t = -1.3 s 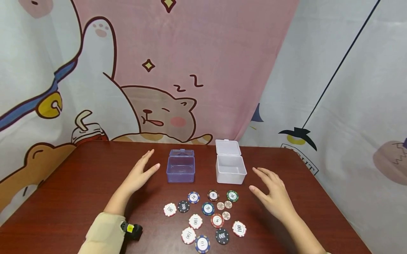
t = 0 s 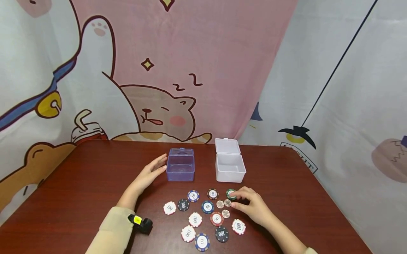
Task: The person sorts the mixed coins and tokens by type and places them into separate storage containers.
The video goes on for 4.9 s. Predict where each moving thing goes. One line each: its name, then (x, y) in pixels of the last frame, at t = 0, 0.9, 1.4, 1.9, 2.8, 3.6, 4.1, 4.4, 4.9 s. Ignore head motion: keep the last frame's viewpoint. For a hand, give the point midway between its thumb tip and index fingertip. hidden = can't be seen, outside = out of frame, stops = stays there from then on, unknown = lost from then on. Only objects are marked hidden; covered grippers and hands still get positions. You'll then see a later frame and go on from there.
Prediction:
silver coin: (228, 202) (228, 203) (228, 203) (229, 203) (231, 204) (225, 203) (217, 199) (212, 192) (202, 181)
right hand: (235, 201) (231, 203) (231, 203) (231, 204) (234, 203) (231, 201) (223, 198) (218, 192) (209, 179)

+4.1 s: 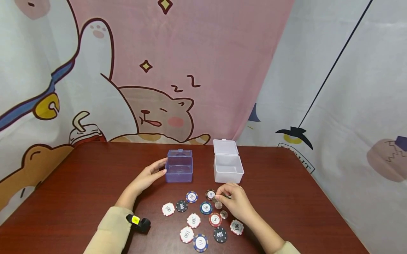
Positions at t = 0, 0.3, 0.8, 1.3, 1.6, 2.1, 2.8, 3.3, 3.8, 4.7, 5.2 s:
silver coin: (215, 200) (210, 193) (200, 182) (190, 172) (187, 167) (184, 163) (184, 164) (186, 173) stops
right hand: (221, 198) (217, 192) (207, 180) (197, 170) (193, 165) (190, 161) (190, 162) (189, 160) (191, 160) (204, 181) (211, 191)

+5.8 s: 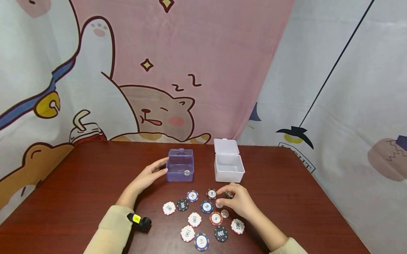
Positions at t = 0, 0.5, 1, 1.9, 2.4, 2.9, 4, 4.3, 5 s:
silver coin: (219, 205) (219, 204) (219, 205) (220, 204) (215, 202) (209, 196) (193, 175) (189, 170) (185, 163)
right hand: (221, 199) (222, 203) (222, 205) (224, 203) (222, 201) (215, 196) (200, 173) (197, 168) (192, 161)

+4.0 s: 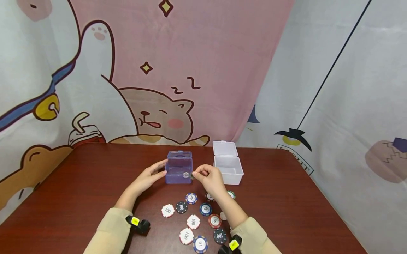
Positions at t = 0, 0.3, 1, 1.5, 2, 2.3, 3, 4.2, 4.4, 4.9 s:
silver coin: (192, 176) (188, 172) (184, 165) (184, 164) (184, 165) (187, 180) stops
right hand: (199, 175) (196, 170) (191, 163) (190, 162) (191, 163) (189, 163) (192, 165) (204, 192) (208, 197) (219, 206)

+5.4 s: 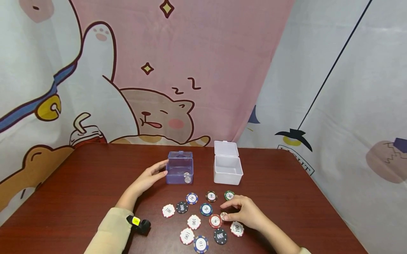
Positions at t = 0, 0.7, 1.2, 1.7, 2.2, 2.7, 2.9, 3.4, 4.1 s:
silver coin: (224, 216) (224, 216) (226, 216) (224, 215) (218, 209) (206, 199) (203, 194) (194, 182) (189, 172)
right hand: (226, 214) (227, 218) (229, 216) (229, 214) (223, 207) (212, 198) (209, 193) (202, 182) (196, 170)

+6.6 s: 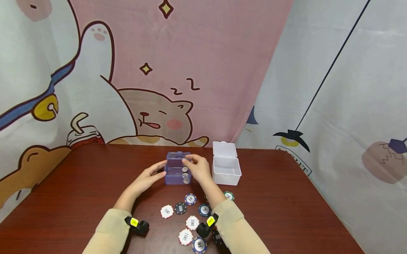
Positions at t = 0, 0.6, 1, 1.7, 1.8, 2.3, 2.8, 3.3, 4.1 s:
right hand: (188, 159) (192, 157) (197, 157) (216, 157) (219, 157) (235, 155) (244, 161) (246, 166) (244, 168)

